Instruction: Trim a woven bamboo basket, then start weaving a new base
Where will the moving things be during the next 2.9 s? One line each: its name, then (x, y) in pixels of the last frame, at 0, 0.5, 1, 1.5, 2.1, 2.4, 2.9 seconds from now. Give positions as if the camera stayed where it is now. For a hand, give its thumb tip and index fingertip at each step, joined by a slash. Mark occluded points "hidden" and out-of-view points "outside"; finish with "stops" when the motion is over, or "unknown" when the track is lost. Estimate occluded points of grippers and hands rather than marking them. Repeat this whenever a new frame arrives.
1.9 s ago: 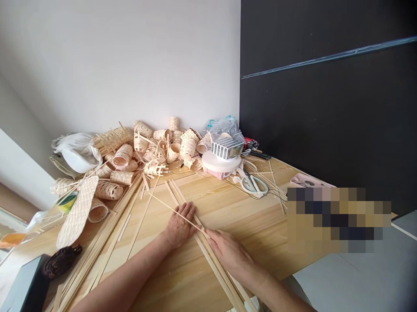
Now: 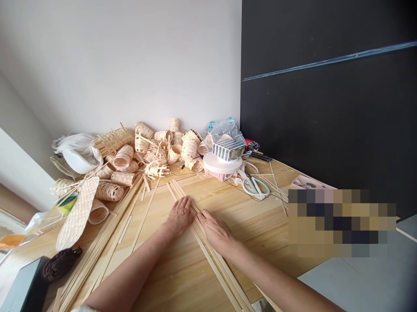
left hand: (195, 212)/(192, 200) (194, 213)/(192, 200) (194, 213)/(189, 199) (194, 210)/(190, 198) (193, 207)/(191, 196) (194, 207)/(191, 196) (188, 207)/(189, 198)
right hand: (202, 214)/(200, 222) (204, 248)/(194, 228) (205, 275)/(196, 242) (205, 274)/(196, 244) (207, 267)/(201, 235) (206, 261)/(200, 233) (228, 250)/(221, 241)

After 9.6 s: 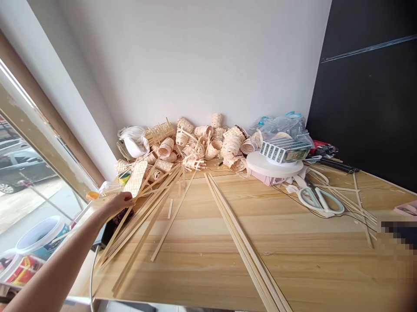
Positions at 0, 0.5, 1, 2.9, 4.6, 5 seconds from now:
flat bamboo strip: (131, 206) (116, 184) (192, 192) (244, 225) (241, 221) (241, 221)
flat bamboo strip: (129, 210) (114, 186) (191, 182) (198, 213) (225, 217) (223, 219)
left hand: (132, 204)/(127, 204) (118, 191)/(112, 192) (197, 176)/(193, 183) (199, 202)/(201, 201) (225, 206)/(222, 200) (227, 206)/(222, 205)

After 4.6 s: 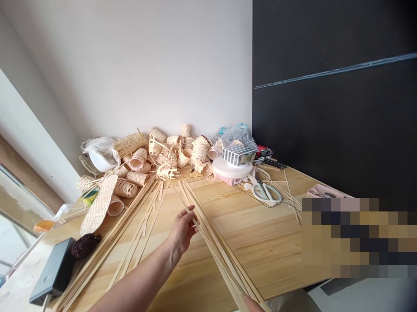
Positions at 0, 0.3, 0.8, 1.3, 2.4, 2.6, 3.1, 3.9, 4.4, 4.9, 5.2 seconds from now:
flat bamboo strip: (197, 224) (196, 226) (194, 235) (199, 238) (199, 234) (198, 233) (198, 235) stops
left hand: (196, 213)/(194, 207) (198, 212)/(194, 212) (186, 216)/(187, 204) (195, 218)/(193, 203) (194, 210)/(190, 198) (193, 209)/(190, 198) (193, 208)/(190, 197) (193, 205)/(190, 197) (193, 205)/(190, 196) (193, 204)/(190, 199) (192, 202)/(188, 199)

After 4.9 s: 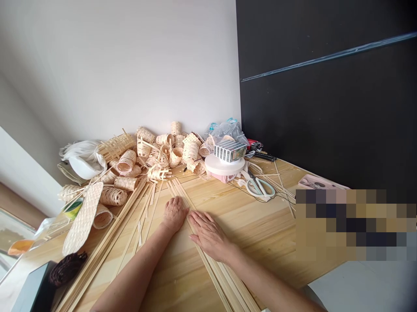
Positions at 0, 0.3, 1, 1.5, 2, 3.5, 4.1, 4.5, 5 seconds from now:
left hand: (186, 207)/(183, 202) (185, 205)/(182, 202) (185, 204)/(184, 195) (184, 203)/(187, 195) (185, 203)/(185, 194) (189, 222)/(195, 216) (197, 220)/(205, 216) (230, 268)/(243, 262) (101, 249)/(100, 243)
right hand: (189, 235)/(187, 217) (190, 234)/(187, 217) (190, 237)/(188, 218) (191, 235)/(188, 219) (192, 235)/(189, 217) (238, 241)/(231, 225) (239, 239)/(233, 224) (240, 241)/(233, 226) (242, 247)/(234, 235)

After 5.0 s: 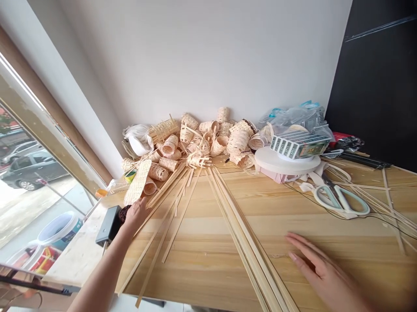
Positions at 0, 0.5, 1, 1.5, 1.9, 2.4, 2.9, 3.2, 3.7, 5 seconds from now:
flat bamboo strip: (146, 206) (147, 190) (193, 170) (253, 201) (260, 216) (256, 219) (256, 226) (257, 231) (249, 225) (249, 225)
left hand: (148, 208)/(148, 203) (144, 193)/(146, 197) (190, 141)/(180, 144) (253, 184)/(239, 187) (231, 198)/(233, 199) (240, 204)/(237, 191) unknown
right hand: (291, 252)/(281, 237) (292, 250)/(281, 238) (275, 248)/(250, 229) (301, 262)/(272, 232) (295, 258)/(271, 237) (278, 248)/(262, 232) (273, 249)/(258, 234) (270, 249)/(260, 242) (257, 259)/(240, 242) (247, 252)/(240, 241)

